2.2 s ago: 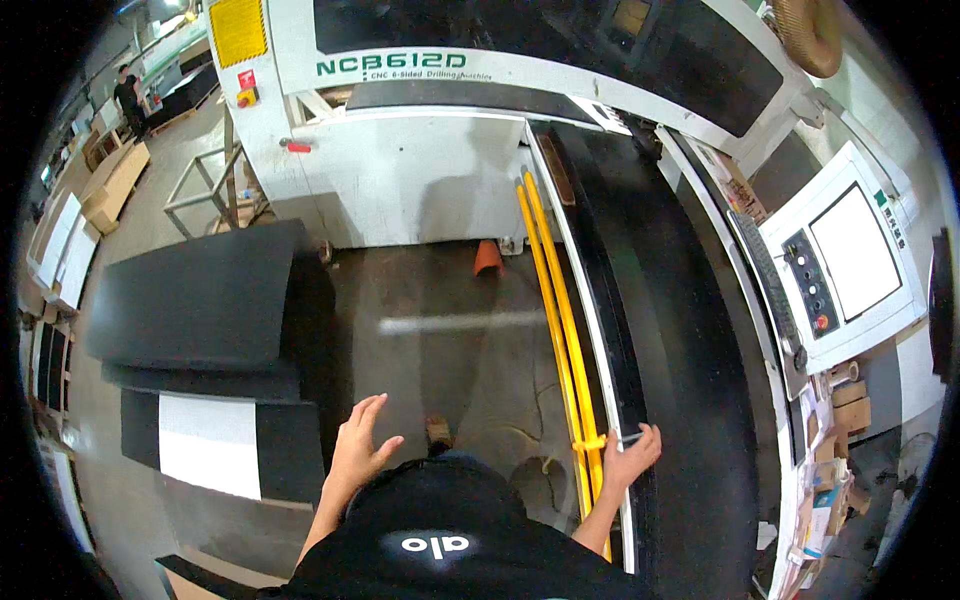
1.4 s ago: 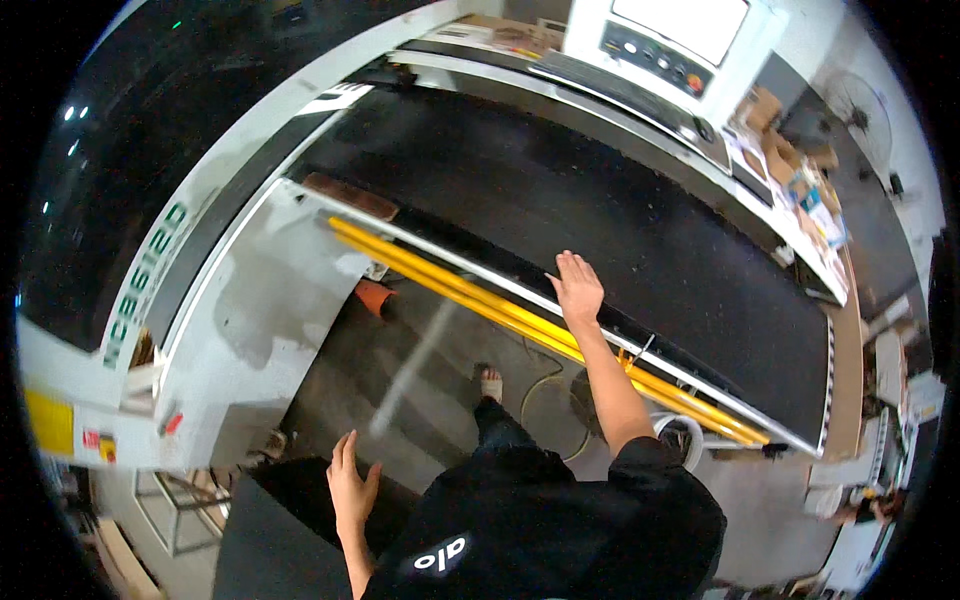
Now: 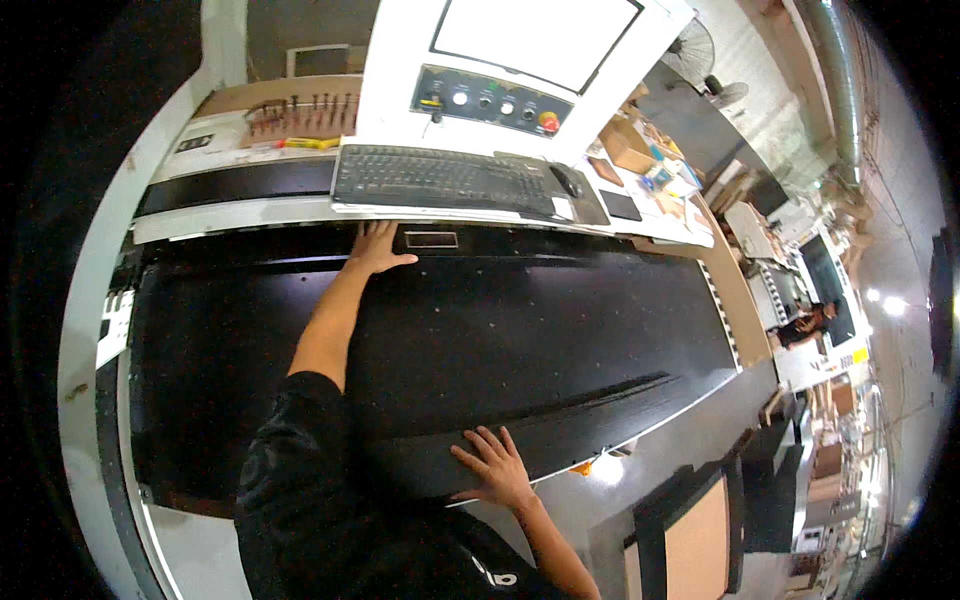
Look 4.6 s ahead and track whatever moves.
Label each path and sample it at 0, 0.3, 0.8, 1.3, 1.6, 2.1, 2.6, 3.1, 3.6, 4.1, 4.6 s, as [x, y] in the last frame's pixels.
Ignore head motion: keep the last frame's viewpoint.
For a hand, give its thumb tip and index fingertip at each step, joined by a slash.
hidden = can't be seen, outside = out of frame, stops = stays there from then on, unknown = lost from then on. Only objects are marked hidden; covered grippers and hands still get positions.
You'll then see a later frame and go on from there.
long black panel with rectangular cutout: [430, 242] [427, 245] [425, 245] [435, 267] [410, 315] [390, 298] [390, 240] [356, 240] [312, 255] [267, 246] [299, 256]
long black panel with rectangular cutout: [450, 454] [426, 464] [434, 379] [436, 412] stops
left hand: [415, 261]/[394, 213] [406, 353]/[387, 299] [371, 284]/[362, 228] [356, 303]/[343, 248] [338, 360]/[331, 303] [327, 329]/[325, 273] [288, 249]/[275, 263] [251, 255]/[248, 263] [212, 270]/[200, 282] [206, 263]/[195, 280] [274, 262]/[273, 282]
right hand: [458, 490]/[454, 445] [450, 495]/[445, 452] [424, 405]/[416, 357] [425, 328]/[434, 286] [489, 340]/[471, 283] [486, 325]/[479, 294] [467, 258]/[475, 248] [589, 256]/[609, 254] [575, 255]/[590, 251] [572, 252]/[575, 250] [599, 260]/[603, 261]

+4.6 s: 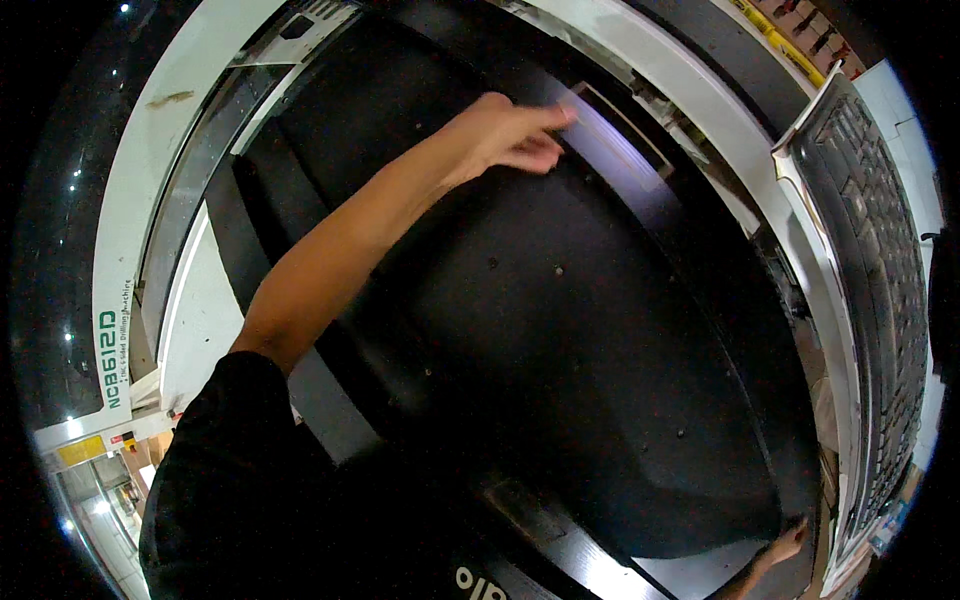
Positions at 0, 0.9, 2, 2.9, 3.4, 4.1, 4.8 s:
long black panel with rectangular cutout: [627, 138] [671, 171] hidden [620, 180] [613, 190] [669, 208] hidden
left hand: [575, 116]/[551, 140] [501, 57]/[482, 49] [505, 64]/[442, 41] [579, 94]/[491, 29] [544, 105]/[465, 51] [537, 123]/[475, 110] [529, 94]/[470, 73]
right hand: [804, 519]/[805, 518] [815, 512]/[821, 511] [725, 365]/[733, 393] [766, 341]/[757, 394] [745, 347]/[746, 390] [740, 352]/[740, 391] [497, 483]/[540, 478]

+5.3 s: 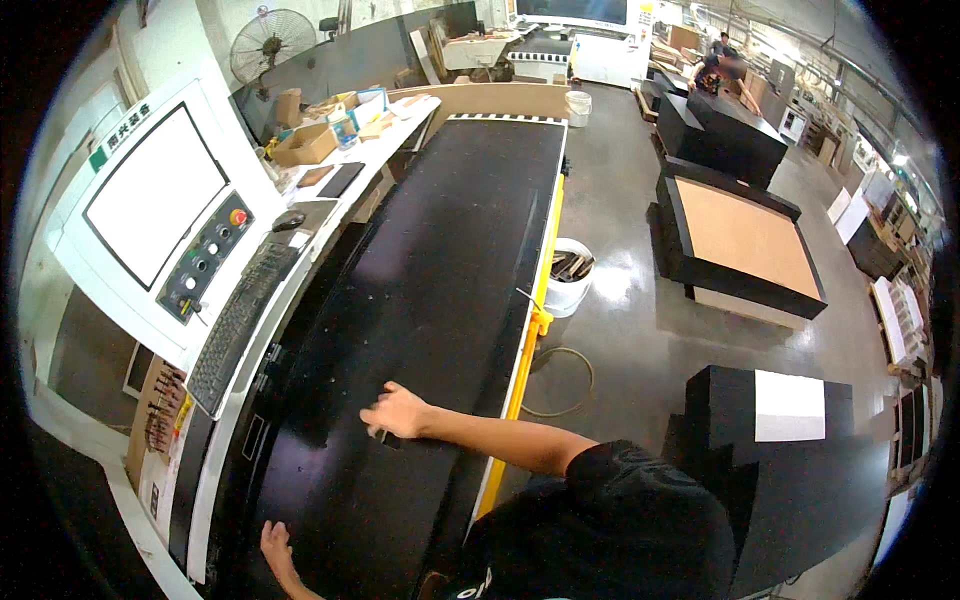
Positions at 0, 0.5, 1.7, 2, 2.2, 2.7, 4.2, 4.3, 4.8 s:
long black panel with rectangular cutout: [387, 427] [387, 427] [391, 407] [391, 406] [391, 407] [391, 402] [385, 422] [388, 394] [385, 385]
yellow air blow gun: [540, 319] [540, 319] [514, 200] [487, 186] [473, 201] [421, 341] [350, 424] [322, 504] [418, 309]
small black rectangular offcut: [386, 435] [590, 350] hidden hidden hidden hidden hidden hidden hidden
left hand: [278, 531]/[266, 531] [350, 490]/[321, 482] [382, 432]/[368, 412] [382, 430]/[368, 410] [383, 429]/[371, 410] [383, 420]/[370, 402] [408, 385]/[388, 372] [418, 381]/[402, 367] [406, 398]/[385, 380]
right hand: [377, 429]/[370, 426] [581, 333]/[582, 333] [518, 214]/[519, 203] [490, 194]/[496, 188] [487, 208]/[490, 207] [432, 340]/[430, 326] [363, 416]/[355, 409] [337, 507]/[332, 490] [427, 312]/[433, 294]

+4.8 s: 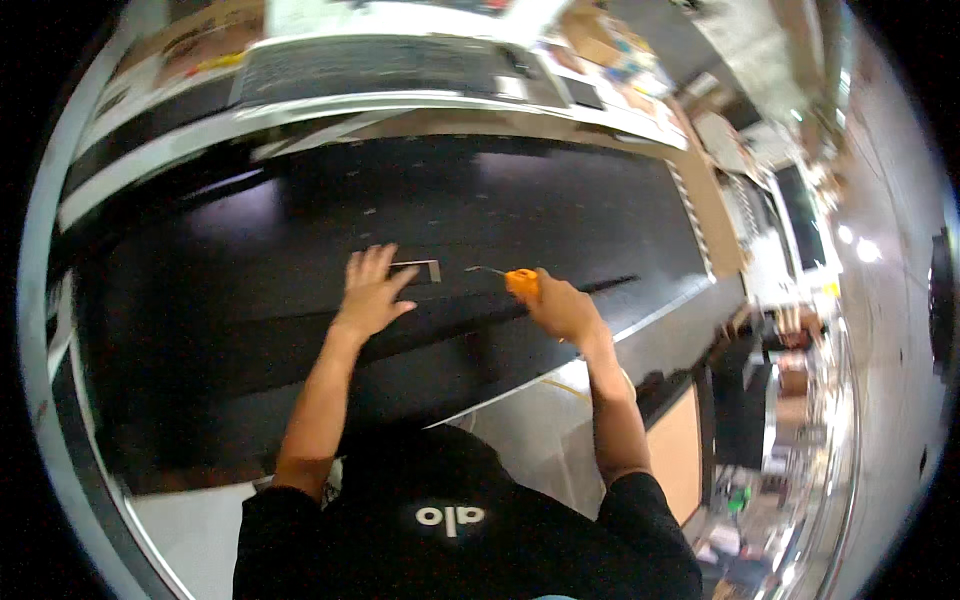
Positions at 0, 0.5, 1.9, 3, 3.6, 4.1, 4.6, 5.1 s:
long black panel with rectangular cutout: [410, 276] [404, 271] [388, 265] [403, 291] [419, 309] stops
yellow air blow gun: [522, 283] [657, 301] [637, 373] [564, 372] stops
left hand: [408, 305]/[414, 271] [402, 300]/[406, 279] [382, 314]/[386, 278] [409, 311]/[414, 293] [379, 408]/[374, 332] [490, 388]/[497, 370] [600, 552]/[619, 551] [585, 580]/[584, 587]
right hand: [521, 292]/[537, 281] [674, 317]/[666, 313] [631, 365]/[627, 371] [573, 363]/[593, 364] [481, 443]/[493, 437] [434, 523]/[424, 519] [456, 538]/[447, 539] [501, 555]/[493, 555]

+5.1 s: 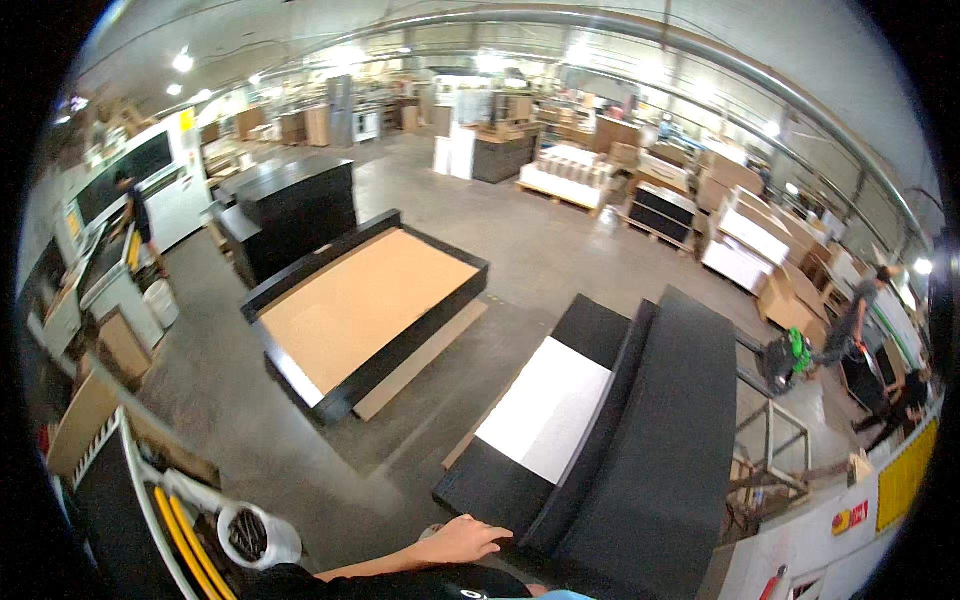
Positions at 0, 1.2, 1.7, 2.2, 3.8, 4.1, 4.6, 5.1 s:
long plain black panel: [607, 420] [601, 423] [597, 430] [581, 446] [423, 589] [353, 594] outside hidden
left hand: [499, 549]/[513, 533] [567, 489]/[555, 479] [570, 485]/[557, 478] [555, 484]/[549, 486] [505, 486]/[533, 496] [490, 576]/outside unknown
right hand: [518, 566]/[521, 579] [531, 553]/[519, 555] [529, 542]/[520, 543] [524, 562]/[513, 562] unknown

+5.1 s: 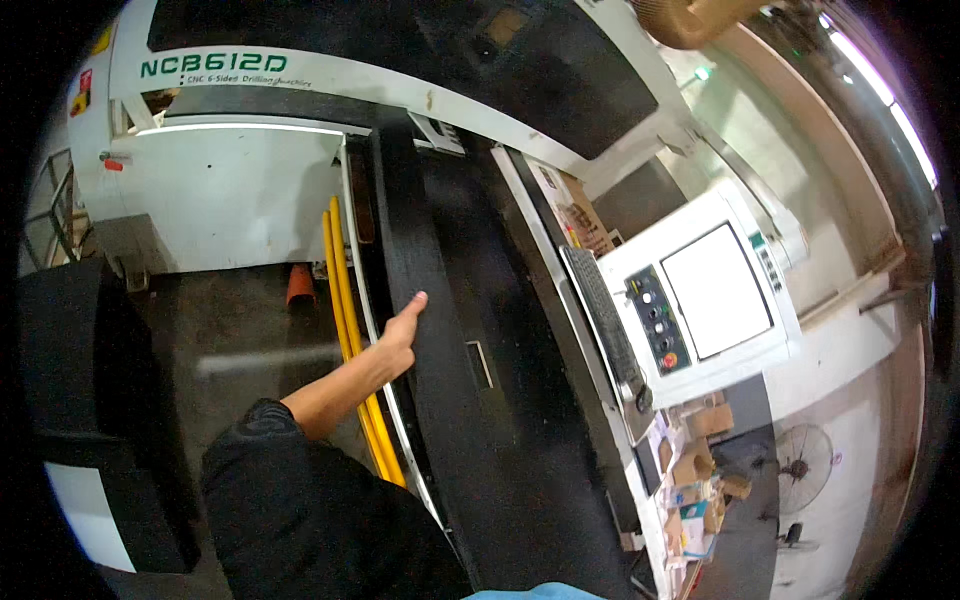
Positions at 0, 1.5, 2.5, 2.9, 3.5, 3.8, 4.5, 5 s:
long plain black panel: [435, 352] [448, 388] [443, 361] [439, 351] [407, 259] [403, 272] [399, 258] [500, 217]
left hand: [425, 293]/[429, 313] [393, 351]/[445, 327] [394, 305]/[463, 317] [396, 305]/[455, 318] [406, 322]/[461, 329] [404, 340]/[463, 336] [442, 351]/[463, 355] [466, 170]/[436, 231]
right hand: [566, 593]/[554, 586] [462, 506]/[504, 480] [446, 507]/[503, 477] [451, 509]/[502, 471] [458, 368]/[472, 358] [465, 379]/[468, 369] [467, 360]/[470, 369] [455, 375]/[467, 361]

